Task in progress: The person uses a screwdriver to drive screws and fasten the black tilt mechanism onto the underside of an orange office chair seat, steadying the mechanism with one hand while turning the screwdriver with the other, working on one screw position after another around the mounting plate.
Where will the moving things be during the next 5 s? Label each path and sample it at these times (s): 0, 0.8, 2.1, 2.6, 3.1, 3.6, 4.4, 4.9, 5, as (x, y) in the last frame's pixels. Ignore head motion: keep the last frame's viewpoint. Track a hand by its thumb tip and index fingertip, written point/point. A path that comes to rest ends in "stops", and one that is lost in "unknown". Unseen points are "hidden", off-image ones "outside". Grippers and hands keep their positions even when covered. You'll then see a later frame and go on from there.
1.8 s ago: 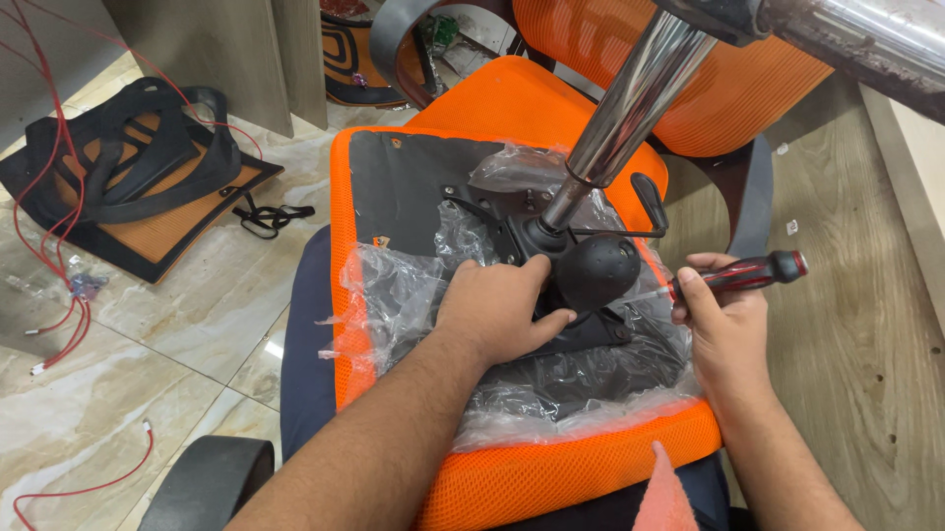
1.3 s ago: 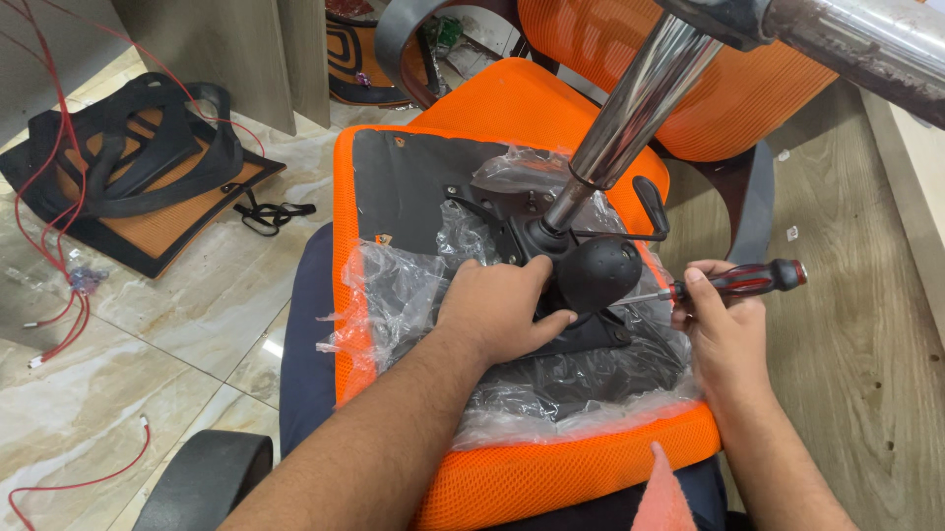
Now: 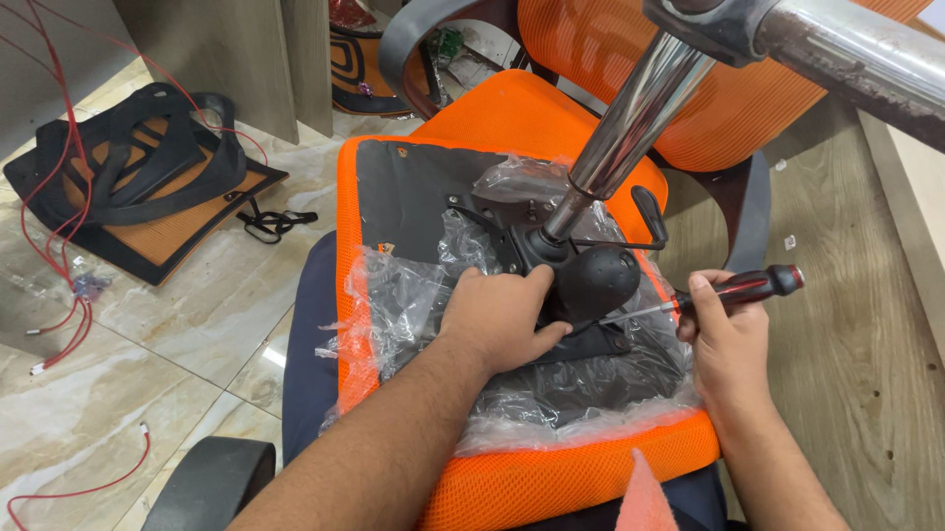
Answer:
red and black screwdriver: (723, 294) (716, 292) (725, 304) (728, 309) (731, 318) (732, 307) (733, 295) (729, 293) (730, 287)
right hand: (697, 277)/(695, 271) (722, 281)/(714, 276) (725, 293)/(737, 276) (722, 291)/(751, 280) (700, 299)/(752, 293) (716, 308)/(728, 270) (723, 309)/(714, 281) (712, 294)/(710, 281) (715, 286)/(714, 276)

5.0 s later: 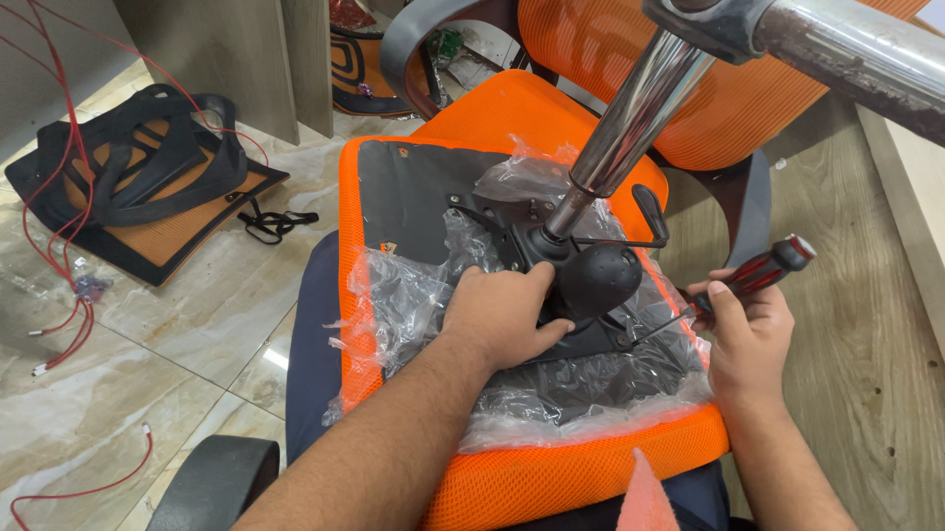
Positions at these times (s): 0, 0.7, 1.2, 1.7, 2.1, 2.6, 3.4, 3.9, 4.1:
red and black screwdriver: (734, 286) (738, 283) (731, 286) (724, 283) (722, 282) (719, 278) (715, 284) stops
right hand: (719, 286)/(719, 276) (720, 275)/(733, 272) (722, 286)/(735, 268) (715, 279)/(725, 269) (717, 283)/(717, 268) (701, 283)/(707, 270) (701, 288)/(698, 273) (691, 287)/(695, 269) (687, 284)/(685, 279)

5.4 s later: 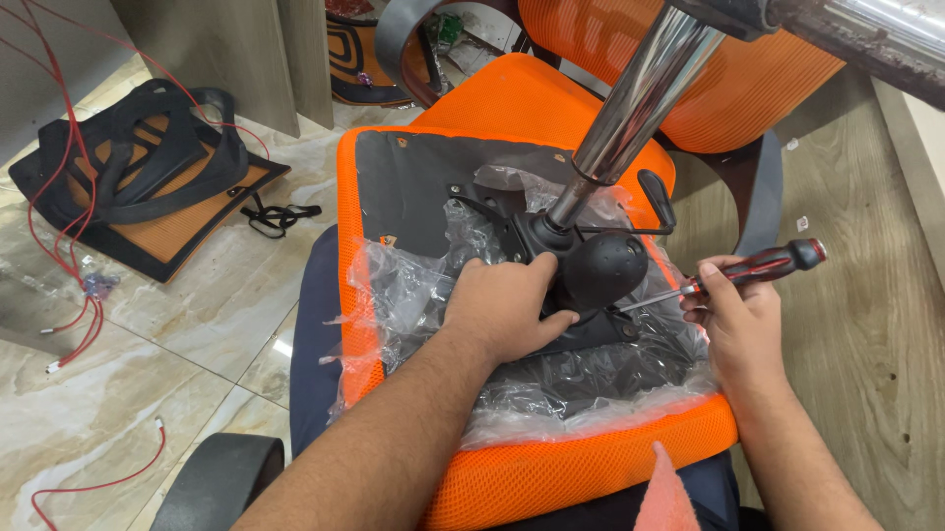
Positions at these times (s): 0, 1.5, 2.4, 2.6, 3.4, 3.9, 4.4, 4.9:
red and black screwdriver: (738, 273) (735, 284) (734, 277) (733, 279) (735, 279) (705, 278) (736, 276) (739, 270)
left hand: (568, 324)/(543, 282) (570, 321)/(569, 246) (563, 325)/(556, 256) stops
right hand: (711, 269)/(708, 264) (695, 298)/(708, 270) (694, 281)/(703, 264) (693, 275)/(693, 273) (700, 272)/(690, 270) (676, 280)/(672, 280) (699, 270)/(693, 272) (691, 277)/(694, 255)

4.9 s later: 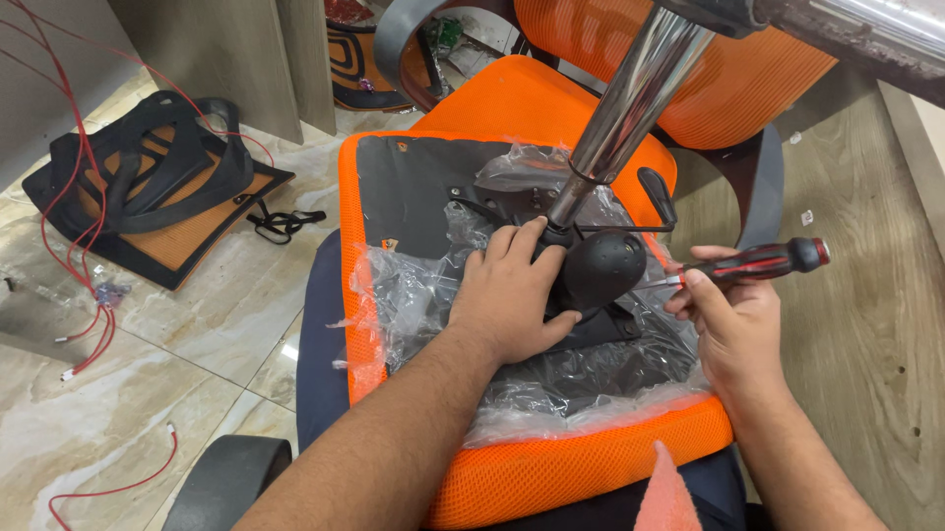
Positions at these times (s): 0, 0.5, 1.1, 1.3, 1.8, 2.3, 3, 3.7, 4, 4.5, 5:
red and black screwdriver: (741, 267) (741, 274) (703, 264) (726, 267) (713, 286) (723, 294) (712, 302) (716, 290) (719, 298) (730, 302) (718, 297)
left hand: (567, 324)/(556, 257) (566, 324)/(556, 256) (568, 324)/(558, 256) (566, 325)/(556, 257) (568, 340)/(559, 253) (594, 364)/(593, 356) (571, 348)/(575, 349) (577, 347)/(581, 348) (575, 347)/(583, 349) (578, 348)/(586, 350) (587, 355)/(585, 349)
right hand: (693, 275)/(696, 252) (694, 273)/(691, 256) (683, 278)/(682, 263) (706, 274)/(703, 260) (694, 290)/(687, 270) (702, 302)/(697, 278) (689, 309)/(684, 268) (684, 306)/(692, 272) (695, 302)/(689, 272) (698, 296)/(706, 261) (682, 286)/(683, 273)

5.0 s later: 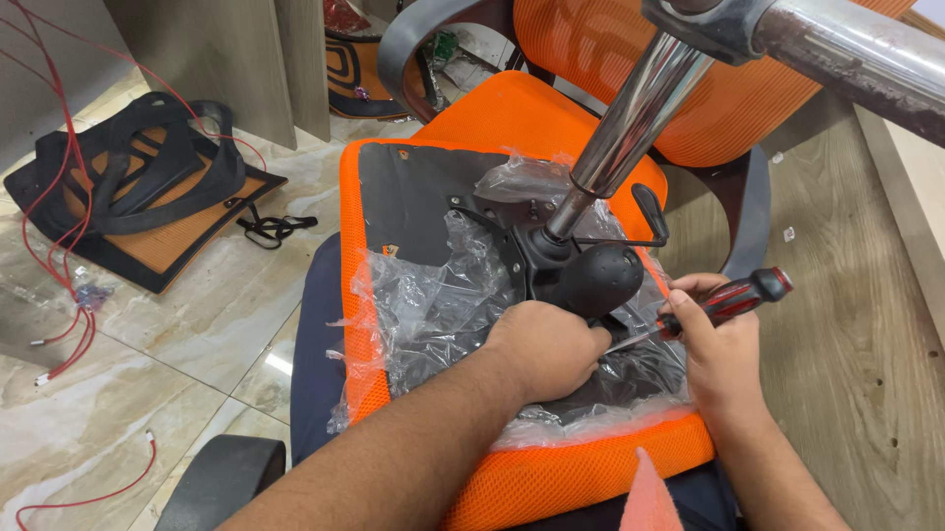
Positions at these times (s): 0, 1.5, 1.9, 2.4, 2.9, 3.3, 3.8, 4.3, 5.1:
red and black screwdriver: (712, 308) (725, 317) (747, 307) (709, 308) (692, 302) (722, 324) (736, 313) hidden hidden
orange chair seat with black tilt mechanism and chrome base: (521, 301) (525, 302) (532, 318) stops
left hand: (586, 363)/(583, 358) (630, 305)/(598, 258) (628, 306)/(593, 262) (633, 312)/(615, 245) (633, 307)/(625, 300) (614, 372)/(597, 348) (704, 350)/(769, 294) outside outside
right hand: (677, 296)/(678, 284) (735, 273)/(713, 319) (754, 269)/(701, 317) (703, 279)/(665, 309) (697, 274)/(654, 302) (693, 310)/(671, 316) (697, 306)/(669, 292) (710, 313)/(685, 287) (701, 315)/(669, 287)

